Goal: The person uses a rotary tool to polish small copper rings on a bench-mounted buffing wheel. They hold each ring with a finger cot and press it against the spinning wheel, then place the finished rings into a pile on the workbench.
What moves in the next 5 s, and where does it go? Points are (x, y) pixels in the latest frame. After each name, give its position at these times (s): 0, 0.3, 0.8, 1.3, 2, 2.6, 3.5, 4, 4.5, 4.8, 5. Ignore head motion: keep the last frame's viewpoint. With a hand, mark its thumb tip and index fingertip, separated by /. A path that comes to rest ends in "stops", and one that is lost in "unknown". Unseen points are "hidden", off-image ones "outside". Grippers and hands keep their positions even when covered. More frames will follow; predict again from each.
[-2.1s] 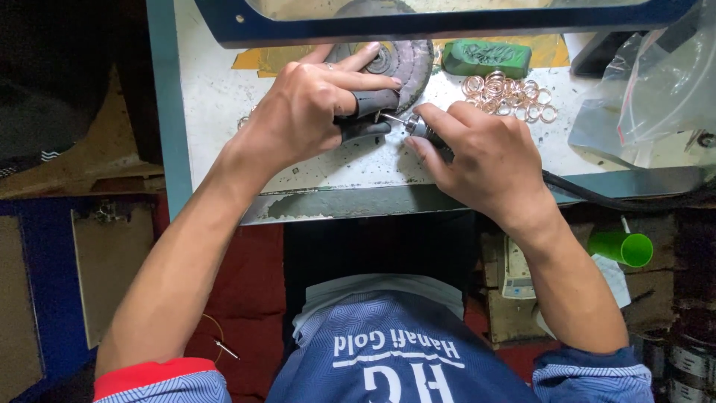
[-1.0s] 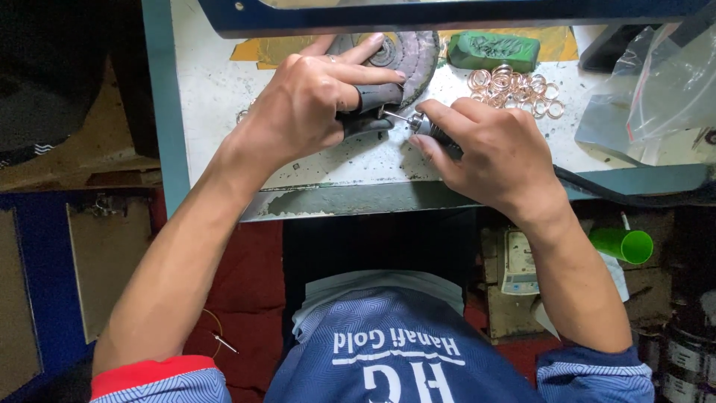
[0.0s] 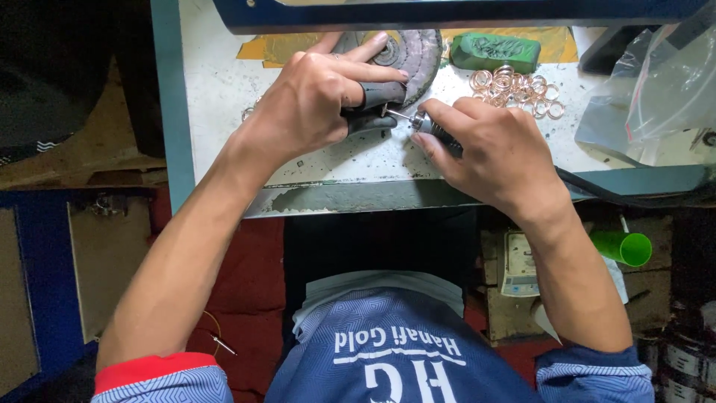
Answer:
grey rotary tool handpiece: (440, 131) (440, 131) (438, 130) (439, 131) (445, 133) (555, 135) (578, 108) (432, 115) (410, 86) (415, 103) (480, 121)
small copper ring: hidden hidden hidden hidden hidden hidden hidden (404, 112) (390, 108) (382, 106) (384, 105)
left hand: (359, 105)/(365, 116) (355, 107)/(357, 121) (365, 106)/(378, 111) (347, 104)/(358, 122) (364, 106)/(380, 105) (362, 105)/(385, 111) (285, 154)/(228, 180) (300, 155)/(316, 168) (346, 112)/(366, 116) (361, 116)/(368, 121) (344, 107)/(354, 137)
right hand: (419, 138)/(424, 104) (419, 139)/(424, 104) (416, 137)/(426, 103) (421, 139)/(424, 104) (429, 140)/(433, 106) (541, 142)/(570, 90) (557, 107)/(579, 76) (399, 125)/(425, 111) (386, 99)/(398, 90) (385, 114)/(414, 85) (466, 122)/(482, 105)

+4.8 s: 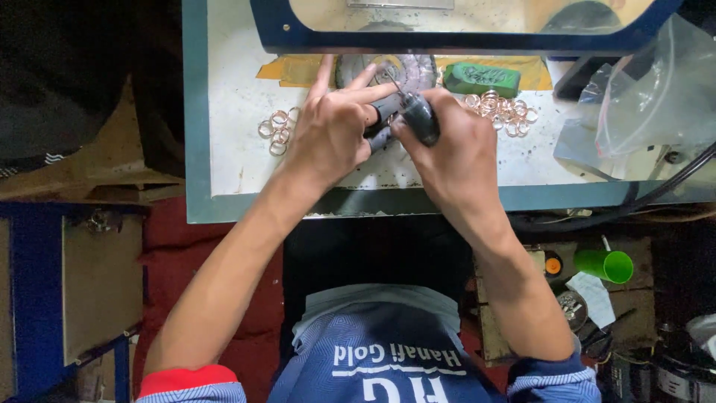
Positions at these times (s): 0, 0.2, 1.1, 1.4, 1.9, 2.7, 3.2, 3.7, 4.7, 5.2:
grey rotary tool handpiece: (420, 118) (476, 133) (526, 128) (522, 131) (441, 149) stops
left hand: (370, 129)/(377, 134) (355, 121)/(364, 147) (349, 121)/(350, 153) (352, 125)/(348, 149) (350, 111)/(350, 141) (350, 111)/(348, 141) (349, 114)/(350, 144) (347, 118)/(352, 142) (346, 116)/(351, 140) (346, 119)/(357, 141)
right hand: (393, 127)/(419, 102) (464, 134)/(477, 120) (513, 123)/(529, 112) (509, 128)/(524, 106) (424, 155)/(438, 134) (426, 155)/(435, 128) (428, 154)/(435, 126) stops

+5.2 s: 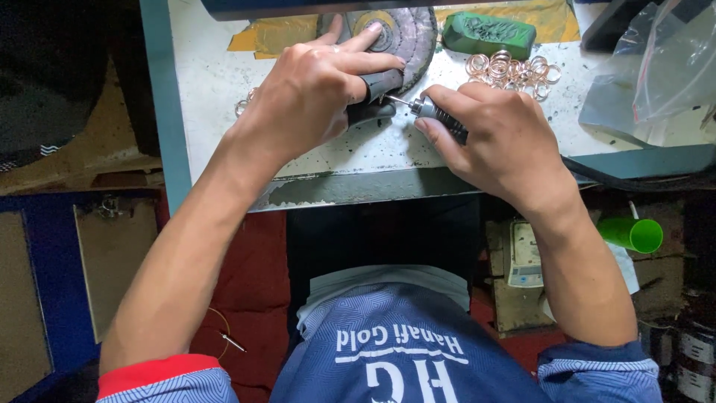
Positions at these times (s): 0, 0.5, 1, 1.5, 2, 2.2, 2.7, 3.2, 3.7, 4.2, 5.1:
grey rotary tool handpiece: (440, 115) (440, 118) (437, 118) (437, 118) (477, 134) (486, 136) (477, 142) (476, 151) (471, 158) (500, 142) (536, 82)
left hand: (327, 93)/(340, 118) (329, 93)/(338, 119) (329, 93)/(340, 119) (327, 92)/(342, 120) (332, 86)/(341, 121) (321, 94)/(340, 128) (300, 130)/(261, 131) (282, 117)/(248, 138) (257, 110)/(238, 128) (265, 111)/(237, 127) (274, 114)/(242, 134)
right hand: (424, 122)/(428, 92) (424, 127)/(431, 97) (422, 127)/(432, 99) (421, 124)/(430, 92) (458, 137)/(468, 105) (465, 141)/(475, 107) (458, 145)/(472, 111) (456, 152)/(480, 113) (458, 160)/(484, 107) (495, 140)/(507, 93) (508, 91)/(532, 51)

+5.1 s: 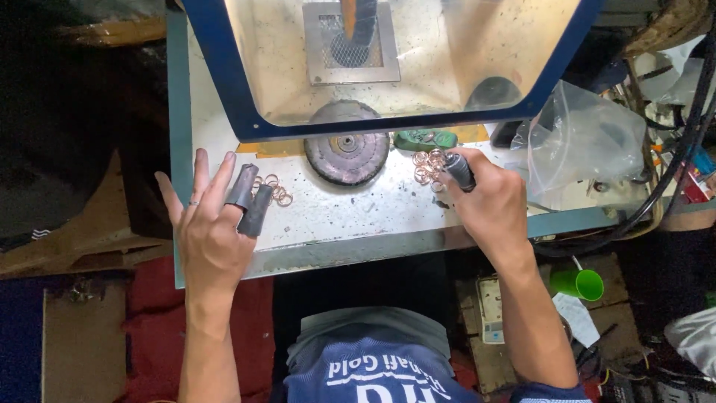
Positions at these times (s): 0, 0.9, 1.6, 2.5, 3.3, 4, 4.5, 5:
grey rotary tool handpiece: (460, 171) (364, 172) (378, 189) (460, 172) (398, 203) (390, 198) stops
left hand: (274, 199)/(247, 215) (344, 188)/(340, 183) (345, 193)/(345, 187) (327, 194)/(342, 188) (331, 186)/(344, 185) (336, 186)/(343, 184) (335, 188)/(344, 186) (339, 188)/(348, 184)
right hand: (443, 177)/(453, 151) (353, 186)/(367, 129) (356, 200)/(373, 140) (451, 167)/(464, 158) (385, 209)/(390, 188) stops

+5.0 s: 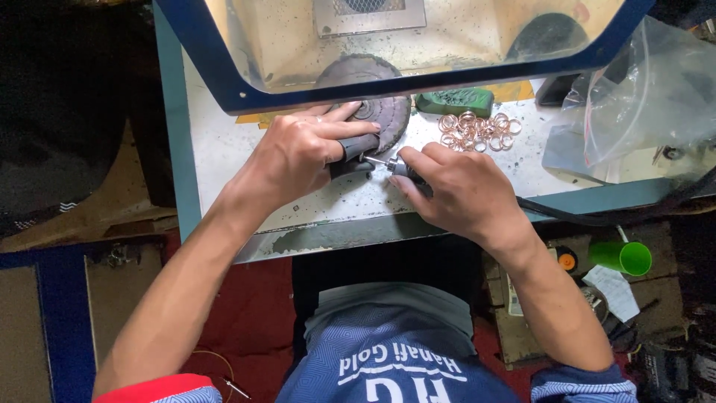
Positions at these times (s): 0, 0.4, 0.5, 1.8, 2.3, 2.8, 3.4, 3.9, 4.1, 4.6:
left hand: (351, 159)/(361, 155) (348, 158)/(362, 154) (346, 156)/(361, 153) (356, 155)/(362, 151) (356, 157)/(360, 155) (357, 158)/(364, 153) (340, 147)/(359, 151) (338, 143)/(354, 154) (328, 145)/(339, 165) (337, 143)/(357, 152)

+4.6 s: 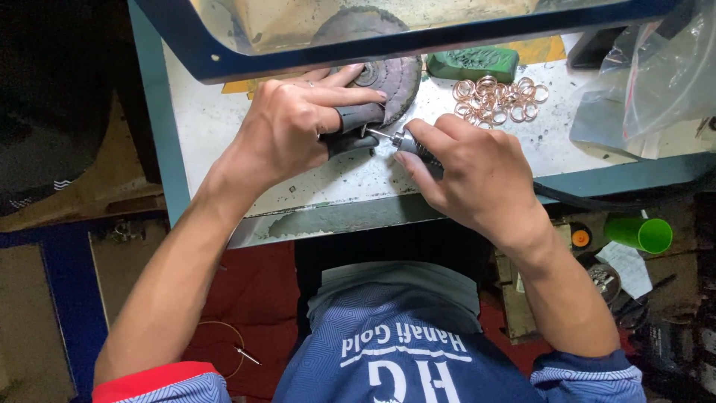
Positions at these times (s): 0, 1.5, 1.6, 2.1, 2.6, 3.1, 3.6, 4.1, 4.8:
grey rotary tool handpiece: (420, 149) (470, 165) (469, 163) (471, 162) (470, 163) (468, 164) (467, 164) (486, 176) (527, 114)
small copper ring: (364, 131) (363, 126) (363, 127) (364, 126) (343, 149) hidden hidden hidden hidden
left hand: (336, 116)/(358, 127) (354, 140)/(356, 126) (326, 141)/(325, 145) (343, 142)/(348, 138) (292, 146)/(291, 181) (322, 172)/(265, 178) (336, 162)/(315, 159) (295, 168)/(262, 181) (342, 185)/(319, 190)
right hand: (399, 157)/(412, 128) (450, 167)/(462, 138) (450, 164)/(460, 136) (454, 163)/(462, 137) (452, 163)/(460, 139) (450, 164)/(459, 138) (449, 164)/(458, 139) (473, 185)/(478, 130) (509, 114)/(520, 80)

